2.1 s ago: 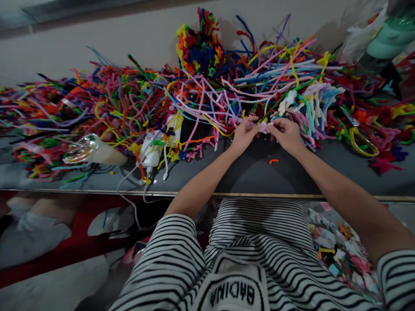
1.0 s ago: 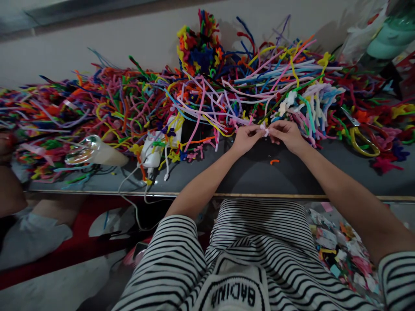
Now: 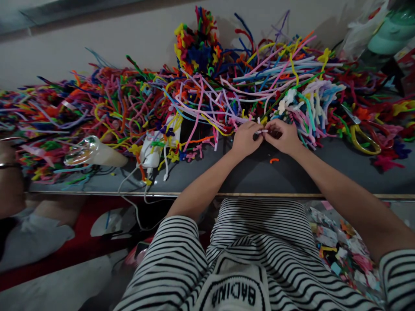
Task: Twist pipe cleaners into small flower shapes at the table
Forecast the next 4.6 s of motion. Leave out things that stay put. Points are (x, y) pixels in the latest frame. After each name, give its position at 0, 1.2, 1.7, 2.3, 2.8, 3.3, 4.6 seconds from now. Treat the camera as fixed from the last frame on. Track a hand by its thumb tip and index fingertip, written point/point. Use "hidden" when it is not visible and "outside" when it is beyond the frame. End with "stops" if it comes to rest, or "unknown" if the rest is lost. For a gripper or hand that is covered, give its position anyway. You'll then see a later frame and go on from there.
left hand: (260, 135)/(264, 130) (265, 130)/(264, 128) (269, 136)/(268, 135) (265, 127)/(265, 125) (264, 126)/(263, 124) (267, 131)/(266, 129) (266, 130)/(264, 126)
right hand: (262, 135)/(264, 132) (267, 129)/(267, 132) (264, 140)/(271, 137) (263, 130)/(264, 139) (267, 129)/(262, 139) (265, 135)/(266, 142) (262, 132)/(263, 131)

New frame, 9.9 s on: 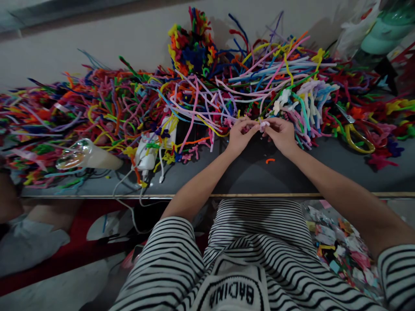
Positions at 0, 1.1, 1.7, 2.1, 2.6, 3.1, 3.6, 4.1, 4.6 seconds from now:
pale pink pipe cleaner flower: (264, 125) (263, 125) (260, 128) (260, 131) (255, 127) (256, 127) (255, 130) (257, 148) (254, 145)
left hand: (260, 126)/(257, 126) (262, 128)/(257, 125) (257, 124)/(258, 130) (257, 123)/(256, 118) (246, 121)/(250, 118) (250, 123)/(254, 119) (250, 119)/(256, 119) (254, 124)/(255, 116) (220, 112)/(229, 113)
right hand: (260, 125)/(260, 123) (259, 125)/(260, 124) (258, 127)/(258, 126) (263, 121)/(259, 132) (264, 119)/(259, 127) (257, 128)/(258, 126) (259, 127)/(259, 126) (258, 130)/(257, 130) (254, 151)/(248, 144)

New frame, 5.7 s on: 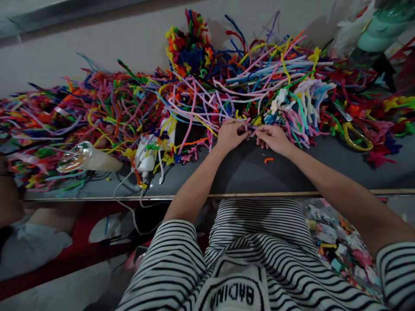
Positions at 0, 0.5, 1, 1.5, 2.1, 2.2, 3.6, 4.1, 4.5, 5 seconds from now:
long pink pipe cleaner: (237, 94) (237, 94) (237, 94) (237, 94) (243, 95) (243, 94) (290, 124) (267, 132) (269, 120) (259, 127)
left hand: (248, 132)/(246, 130) (233, 113)/(232, 113) (206, 105)/(199, 106) (228, 89)/(223, 87) (245, 92)/(241, 95) (243, 91)/(238, 95) (273, 140)/(265, 145) (257, 127)/(256, 138) (256, 124)/(260, 126) (259, 130)/(262, 126)
right hand: (253, 132)/(254, 136) (253, 133)/(254, 133) (256, 131)/(256, 134) (257, 127)/(257, 138) (267, 126)/(257, 132) (265, 125)/(255, 135) (263, 141)/(253, 129) (263, 131)/(265, 129) (272, 120)/(271, 120) (260, 136)/(259, 138)

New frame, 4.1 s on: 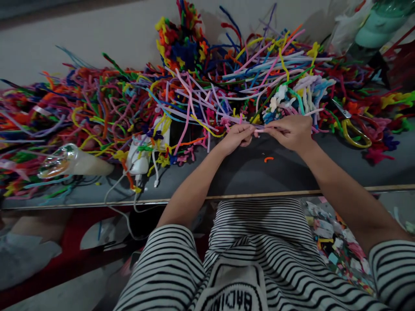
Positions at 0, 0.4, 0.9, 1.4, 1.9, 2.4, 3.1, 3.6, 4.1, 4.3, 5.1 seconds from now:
long pink pipe cleaner: (267, 130) (270, 117) (259, 124) (260, 123) (260, 121) (264, 118) (260, 130) stops
left hand: (257, 125)/(255, 136) (256, 122)/(259, 124) (259, 128)/(261, 124) (254, 127)/(260, 122) (253, 126)/(258, 122) (249, 124)/(255, 118) (257, 133)/(264, 128) (259, 133)/(263, 134) (257, 130)/(259, 133) (257, 130)/(260, 133) (260, 126)/(257, 132)
right hand: (263, 129)/(264, 127) (272, 118)/(271, 118) (260, 134)/(259, 136) (258, 129)/(262, 140) (258, 127)/(259, 137) (259, 122)/(261, 130) (257, 136)/(256, 139) (256, 138)/(255, 142) (256, 129)/(258, 140) (257, 131)/(255, 140) (255, 135)/(259, 140)

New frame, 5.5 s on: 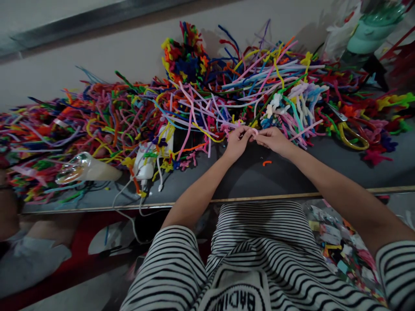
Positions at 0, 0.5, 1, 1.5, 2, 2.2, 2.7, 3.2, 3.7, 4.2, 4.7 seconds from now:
long pink pipe cleaner: (255, 133) (256, 139) (256, 140) (255, 138) (255, 145) (255, 136) (255, 138) (255, 133) (254, 136) (253, 140) (254, 136)
left hand: (253, 128)/(254, 134) (250, 138)/(257, 135) (253, 135)/(250, 144) (253, 139)/(257, 133) (252, 142)/(250, 148) (254, 133)/(255, 136) (259, 139)/(254, 141) (256, 127)/(254, 135) (255, 127)/(256, 133) (255, 132)/(252, 139) (254, 130)/(255, 134)
right hand: (251, 136)/(255, 144) (254, 141)/(252, 147) (255, 142)/(266, 148) (256, 140)/(256, 147) (255, 148)/(265, 153) (255, 140)/(260, 148) (255, 141)/(255, 148) (252, 136)/(257, 144) (253, 139)/(253, 145) (251, 142)/(250, 148) (254, 140)/(251, 145)

